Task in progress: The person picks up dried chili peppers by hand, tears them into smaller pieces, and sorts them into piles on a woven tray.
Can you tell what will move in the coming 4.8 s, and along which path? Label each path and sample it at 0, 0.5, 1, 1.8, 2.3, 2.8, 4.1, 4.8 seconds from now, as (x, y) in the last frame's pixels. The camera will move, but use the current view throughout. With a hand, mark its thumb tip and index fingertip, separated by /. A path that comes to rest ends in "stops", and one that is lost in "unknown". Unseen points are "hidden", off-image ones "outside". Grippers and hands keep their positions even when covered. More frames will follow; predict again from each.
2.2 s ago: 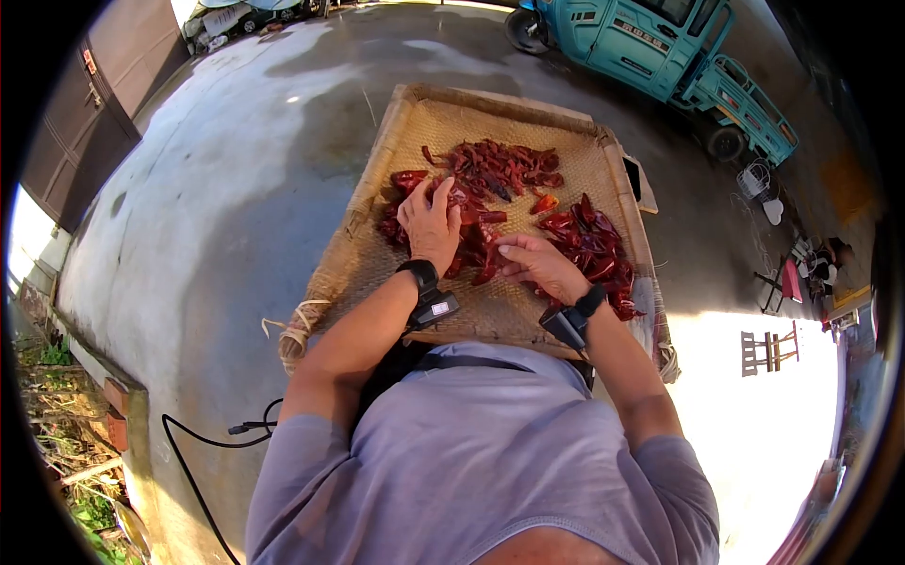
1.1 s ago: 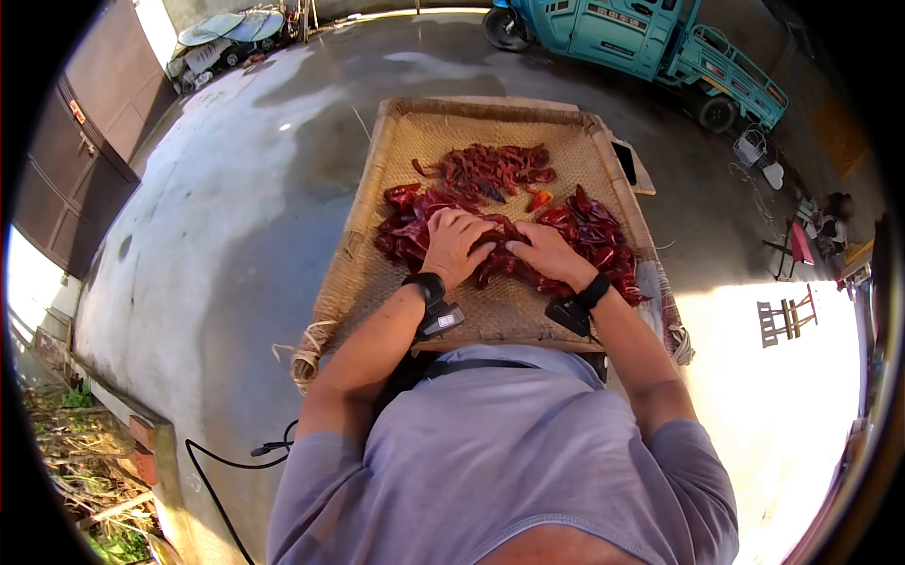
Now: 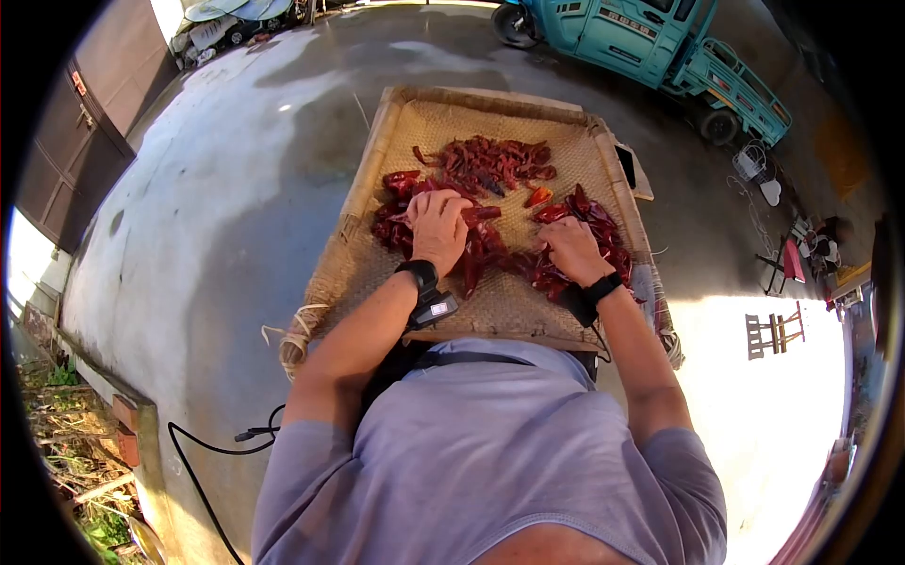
orange-red chili pepper: (537, 196) (537, 196) (537, 196) (537, 196) (537, 196) (539, 196) (543, 193) (519, 212)
left hand: (458, 215)/(465, 203) (484, 228)/(486, 201) (451, 212)/(454, 196) (487, 236)/(487, 210) (446, 216)/(453, 191) (454, 214)/(458, 204) (442, 219)/(463, 206) (440, 220)/(448, 189)
right hand: (555, 247)/(541, 246) (499, 232)/(500, 225) (527, 275)/(522, 248) (498, 226)/(497, 217) (515, 230)/(521, 205) (554, 218)/(543, 209) (533, 213)/(523, 192) (490, 209)/(481, 193)

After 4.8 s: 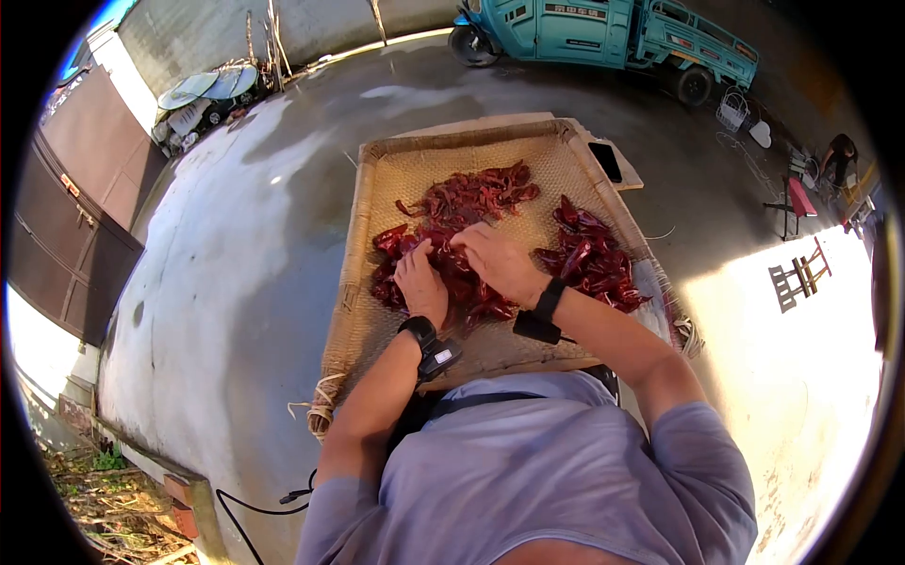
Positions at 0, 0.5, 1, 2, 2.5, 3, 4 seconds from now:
orange-red chili pepper: (506, 243) (486, 269) (486, 269) hidden hidden hidden hidden
bunch of dark red dried chili peppers: (591, 257) (574, 272) (568, 279) (588, 269) (588, 269) (588, 269) (559, 281)
left hand: (430, 271)/(429, 241) (440, 278)/(458, 260) (441, 282)/(458, 262) (468, 282)/(469, 262) (445, 270)/(440, 243) (468, 272)/(454, 240) (459, 267)/(453, 242)
right hand: (470, 253)/(457, 241) (567, 220)/(567, 203) (564, 231)/(560, 221) (479, 252)/(473, 237) (465, 256)/(463, 238) (471, 214)/(459, 223) (538, 251)/(529, 232)

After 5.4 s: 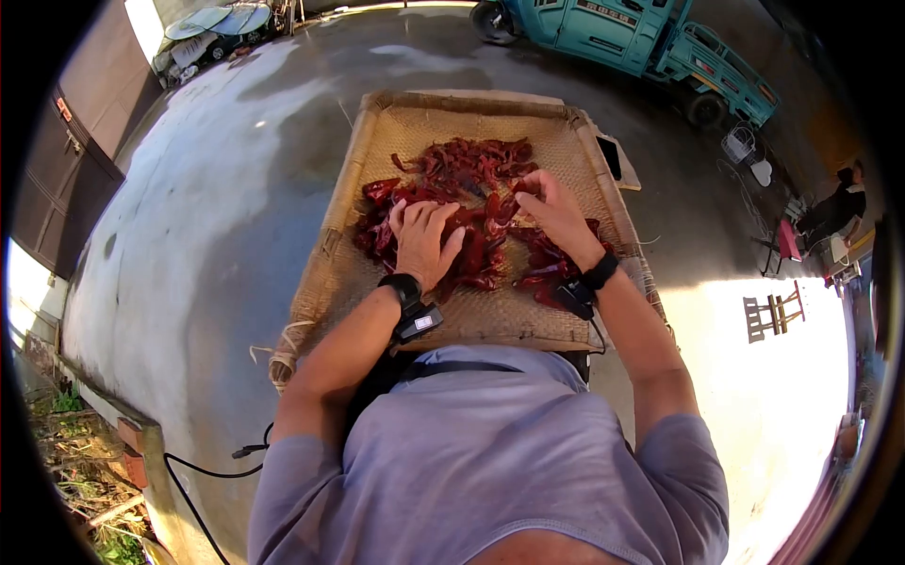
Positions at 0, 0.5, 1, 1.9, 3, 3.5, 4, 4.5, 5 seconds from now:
bunch of dark red dried chili peppers: (552, 257) (583, 254) (584, 254) (563, 257) (560, 259) (558, 258) (591, 258) (567, 263) (607, 257)
left hand: (457, 230)/(453, 206) (428, 223)/(432, 197) (442, 231)/(448, 225) (463, 240)/(456, 236) (462, 241)/(453, 236) (471, 239)/(472, 207) (437, 221)/(439, 202) (443, 232)/(453, 222) (477, 250)/(480, 205)
right hand: (518, 195)/(521, 186) (533, 233)/(528, 221) (531, 238)/(529, 229) (589, 232)/(586, 223) (553, 247)/(565, 233) (537, 228)/(549, 210) (488, 231)/(490, 225) (554, 229)/(551, 219) (489, 240)/(484, 225)

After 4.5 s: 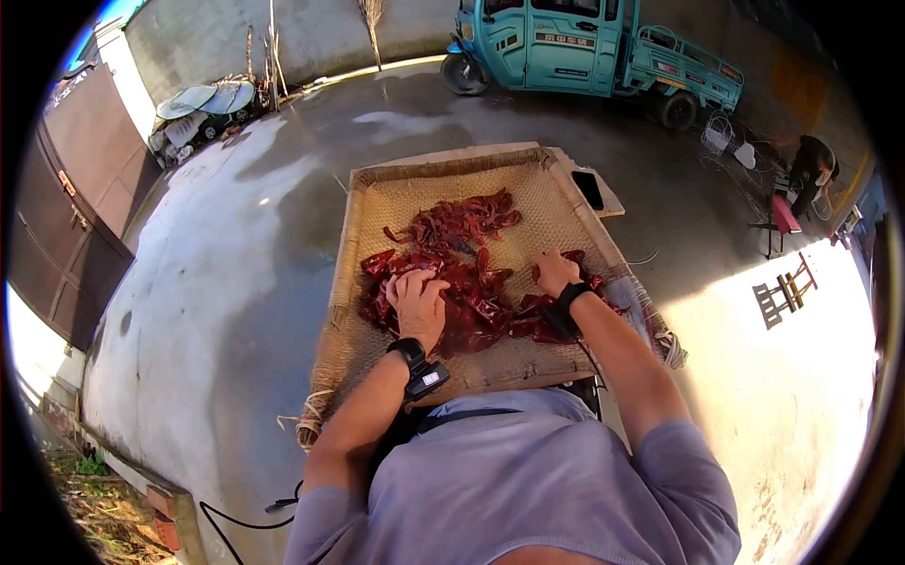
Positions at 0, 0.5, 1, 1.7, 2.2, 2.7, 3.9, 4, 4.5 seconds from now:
bunch of dark red dried chili peppers: (559, 302) (587, 292) (563, 303) (551, 315) (553, 316) (555, 324) (567, 311) (568, 309) (552, 328)
left hand: (435, 296)/(443, 285) (468, 307)/(463, 267) (461, 302)/(455, 275) (483, 332)/(482, 307) (475, 336)/(466, 314) (472, 331)/(466, 312) stops
right hand: (542, 272)/(538, 264) (474, 298)/(468, 284) (565, 263)/(558, 248) (502, 267)/(506, 254) (541, 315)/(535, 292) (524, 288)/(520, 271) (576, 290)/(576, 284) (575, 281)/(575, 274) (507, 272)/(510, 270)

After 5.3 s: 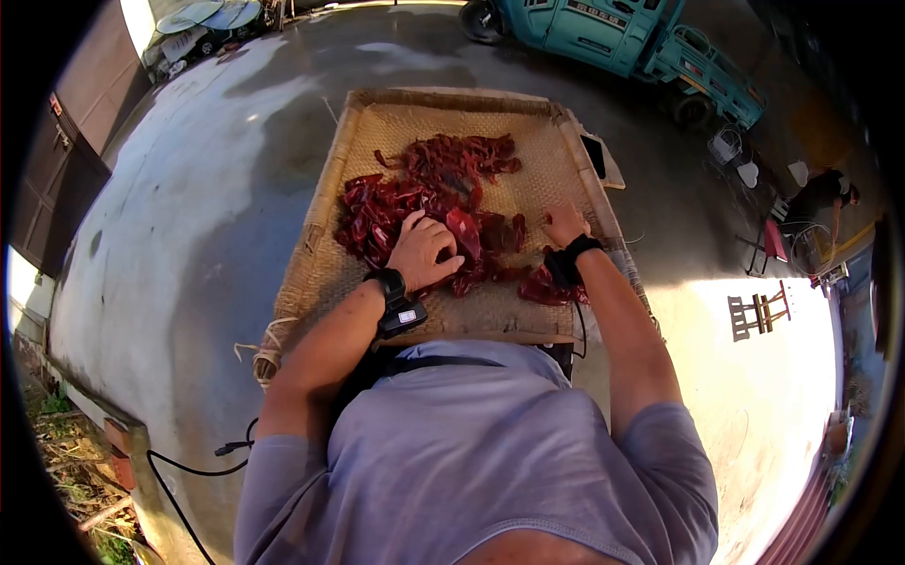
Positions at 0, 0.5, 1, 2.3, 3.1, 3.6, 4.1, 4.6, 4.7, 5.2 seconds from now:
bunch of dark red dried chili peppers: (549, 282) (549, 282) (543, 280) (548, 274) hidden hidden (573, 283) (557, 251) (539, 248) (535, 247)
left hand: (461, 261)/(448, 254) (463, 262)/(447, 255) (465, 262)/(449, 256) (464, 261)/(448, 255) (457, 259)/(447, 247) (447, 258)/(446, 242) (455, 243)/(461, 231) (510, 269)/(516, 243) (519, 270)/(529, 236) (440, 214)/(437, 193)
right hand: (550, 222)/(552, 223) (535, 258)/(530, 240) (541, 296)/(538, 273) (536, 275)/(537, 252) (510, 213)/(509, 196) (533, 199)/(534, 193) (569, 287)/(572, 267) (547, 265)/(547, 250) (522, 251)/(521, 243) (534, 228)/(522, 233)

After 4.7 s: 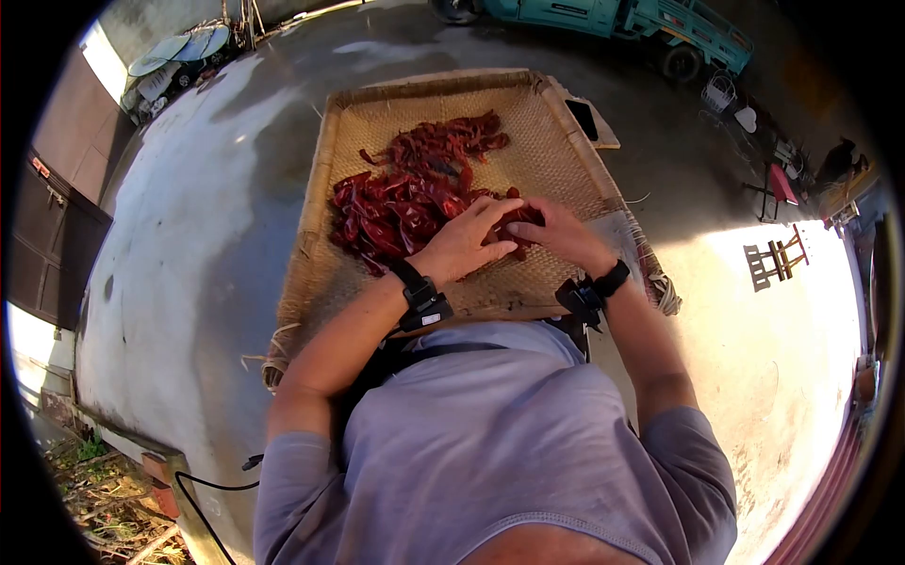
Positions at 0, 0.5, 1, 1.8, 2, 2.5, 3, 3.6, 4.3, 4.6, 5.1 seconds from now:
left hand: (511, 245)/(517, 208) (425, 201)/(417, 181) (427, 216)/(443, 190) (470, 222)/(472, 207) (469, 220)/(471, 203) (480, 227)/(484, 212) (481, 255)/(482, 224) (465, 260)/(472, 234) (478, 230)/(468, 213) (470, 205)/(459, 200) (491, 238)/(496, 224)
right hand: (513, 225)/(512, 218) (523, 200)/(513, 206) (513, 198)/(499, 204) (513, 209)/(500, 214) (531, 211)/(530, 210) (517, 223)/(518, 209) (547, 215)/(537, 195) (536, 227)/(533, 214) (518, 255)/(513, 243) (556, 239)/(559, 218) (511, 238)/(510, 214)

